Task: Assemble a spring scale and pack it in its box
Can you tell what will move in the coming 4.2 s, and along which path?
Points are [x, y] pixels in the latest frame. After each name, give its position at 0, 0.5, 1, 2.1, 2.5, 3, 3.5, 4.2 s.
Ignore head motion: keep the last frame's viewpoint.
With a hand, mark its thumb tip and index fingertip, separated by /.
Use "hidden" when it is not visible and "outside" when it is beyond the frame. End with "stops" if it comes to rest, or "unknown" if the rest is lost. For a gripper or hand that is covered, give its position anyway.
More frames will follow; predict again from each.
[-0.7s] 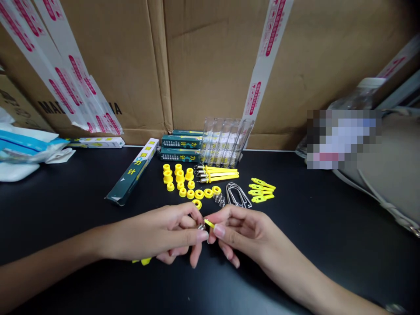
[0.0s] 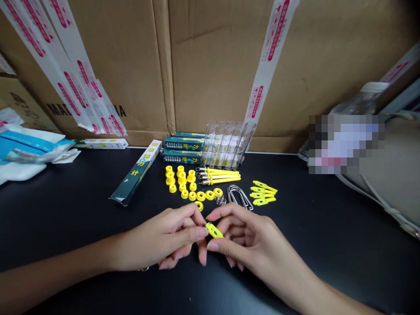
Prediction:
flat yellow plastic tab: [215, 230] [217, 217] [218, 220] [226, 220] [228, 221] [228, 219] [225, 224] [227, 221]
yellow scale rod with spring and hook: [182, 238] [188, 227] [183, 222] [182, 221] [188, 222] [182, 221] [178, 225] [180, 228]
left hand: [215, 227]/[202, 238] [210, 221]/[208, 224] [208, 220]/[200, 228] [201, 221]/[202, 233] [208, 222]/[205, 221] [209, 227]/[208, 221] [211, 232]/[207, 228] [212, 230]/[207, 229]
right hand: [203, 246]/[207, 227] [217, 222]/[212, 213] [221, 224]/[210, 213] [215, 221]/[210, 219] [219, 222]/[209, 216] [221, 222]/[218, 216] [224, 224]/[220, 227] [220, 221]/[219, 228]

